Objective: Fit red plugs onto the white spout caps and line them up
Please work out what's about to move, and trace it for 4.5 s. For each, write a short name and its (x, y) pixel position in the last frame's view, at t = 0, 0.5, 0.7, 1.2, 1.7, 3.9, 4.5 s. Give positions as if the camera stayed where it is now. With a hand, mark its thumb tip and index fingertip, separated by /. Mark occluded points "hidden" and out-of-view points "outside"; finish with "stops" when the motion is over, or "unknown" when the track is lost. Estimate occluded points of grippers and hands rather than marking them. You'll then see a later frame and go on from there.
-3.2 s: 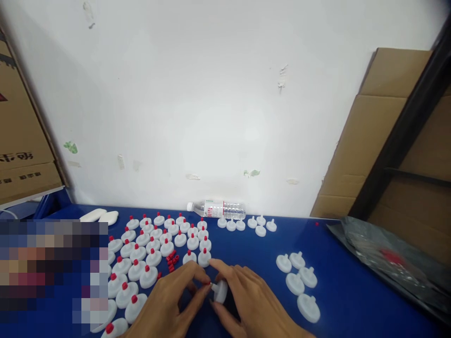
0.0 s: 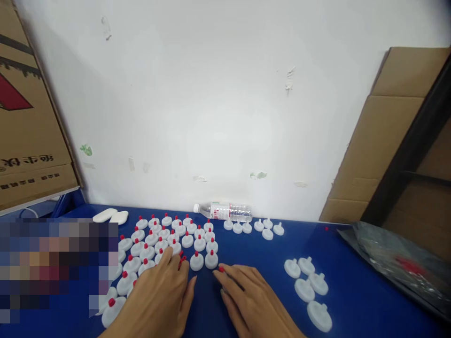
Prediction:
white spout cap: (228, 278) (229, 264) (224, 247) stops
white spout cap: (292, 268) (292, 268) (292, 268) (266, 272) (242, 277) (226, 307) (218, 283)
small red plug: (221, 269) (230, 255) (225, 240) stops
small red plug: hidden hidden hidden hidden (221, 313) (214, 304) (219, 274)
left hand: (186, 276)/(184, 275) (175, 285)/(178, 288) (171, 293)/(176, 294) (197, 310)/(208, 316) (214, 307)/(231, 307) (202, 315)/(210, 323) (190, 266)/(184, 274)
right hand: (224, 294)/(213, 273) (234, 285)/(227, 278) (235, 287)/(227, 267) (270, 259)/(266, 245) (253, 280)/(234, 257) (214, 321)/(219, 314) (230, 291)/(232, 291)

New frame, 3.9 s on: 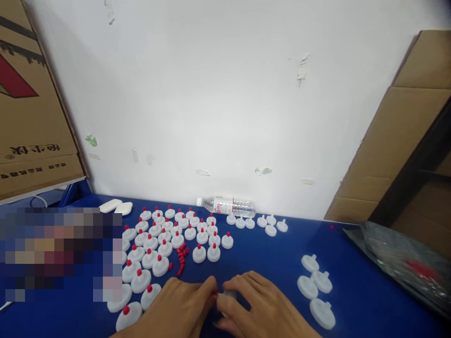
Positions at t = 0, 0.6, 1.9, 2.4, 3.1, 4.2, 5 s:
white spout cap: (227, 300) (220, 276) (227, 245) stops
white spout cap: (310, 263) (310, 263) hidden (262, 259) (226, 288) (226, 299) (225, 268)
small red plug: (215, 296) (220, 267) (228, 237) stops
small red plug: hidden hidden hidden (215, 292) (215, 285) (215, 294) (226, 261)
left hand: (203, 305)/(211, 314) (192, 258)/(186, 265) (184, 264)/(187, 267) (214, 297)/(215, 298) (199, 283)/(221, 282) (212, 288)/(206, 315) (195, 262)/(196, 274)
right hand: (214, 312)/(220, 306) (230, 284)/(232, 284) (262, 254)/(265, 237) (264, 268)/(253, 260) (227, 287)/(219, 290) (220, 308)/(215, 300) (226, 288)/(217, 265)

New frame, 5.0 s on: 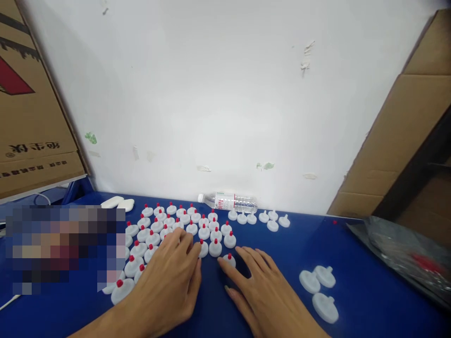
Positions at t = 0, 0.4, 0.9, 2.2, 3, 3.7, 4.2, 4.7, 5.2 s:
white spout cap: (228, 263) (222, 249) stops
white spout cap: (325, 276) (325, 276) hidden (233, 289) (230, 291) (229, 285) (228, 281) (234, 260) (228, 262)
small red plug: (229, 256) (223, 241) stops
small red plug: hidden hidden hidden (219, 285) (219, 282) (220, 274) (221, 270) (238, 252) (230, 255)
left hand: (198, 257)/(200, 269) (190, 258)/(192, 253) (190, 261)/(192, 260) (219, 279)/(220, 285) (208, 275)/(223, 282) (214, 311)/(225, 290) (198, 269)/(207, 281) (191, 247)/(193, 250) (179, 264)/(204, 240)
right hand: (230, 282)/(221, 260) (233, 281)/(232, 259) (280, 245)/(291, 240) (244, 292)/(217, 267) (242, 300)/(212, 266) (220, 318)/(202, 283) (234, 288)/(232, 293) (243, 277)/(233, 272) (239, 281)/(225, 276)

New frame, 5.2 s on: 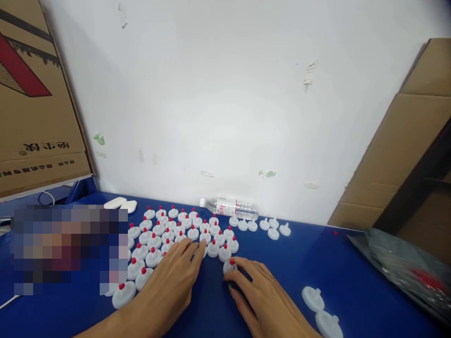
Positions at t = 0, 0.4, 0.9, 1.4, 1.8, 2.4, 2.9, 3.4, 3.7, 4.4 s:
white spout cap: (230, 269) (230, 266) (232, 257) stops
white spout cap: (313, 300) (313, 300) (283, 296) (255, 292) (236, 289) (236, 287) (232, 298) (235, 301) (234, 311) hidden
small red plug: (232, 261) (232, 258) (234, 249) stops
small red plug: hidden hidden hidden hidden hidden (219, 281) (218, 291) hidden hidden hidden
left hand: (179, 268)/(205, 245) (176, 257)/(194, 246) (179, 263)/(185, 260) (176, 264)/(188, 259) (206, 263)/(210, 272) (219, 282)/(224, 291) (224, 283)/(222, 294) (217, 293)/(222, 320) (217, 306)/(221, 326) (217, 294)/(217, 320)
right hand: (239, 288)/(226, 283) (240, 286)/(232, 283) (265, 258)/(267, 249) (272, 279)/(254, 263) (243, 294)/(225, 274) (232, 290)/(223, 260) (229, 300)/(216, 272) (230, 312)/(210, 293) unknown

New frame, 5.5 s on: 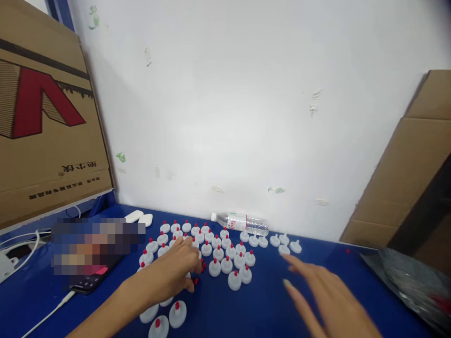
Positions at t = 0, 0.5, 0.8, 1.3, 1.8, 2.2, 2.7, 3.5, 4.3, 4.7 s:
small red plug: hidden hidden hidden (212, 285) (219, 288) (225, 290) (233, 294) (232, 296) (230, 304) (229, 302)
left hand: (188, 288)/(198, 276) (193, 278)/(194, 288) (199, 284)/(206, 291) (200, 281)/(208, 294) (207, 275)/(212, 285) (214, 287)/(231, 299) (218, 289)/(234, 296) (213, 293)/(233, 297) (208, 301)/(226, 308) (214, 296)/(227, 307)

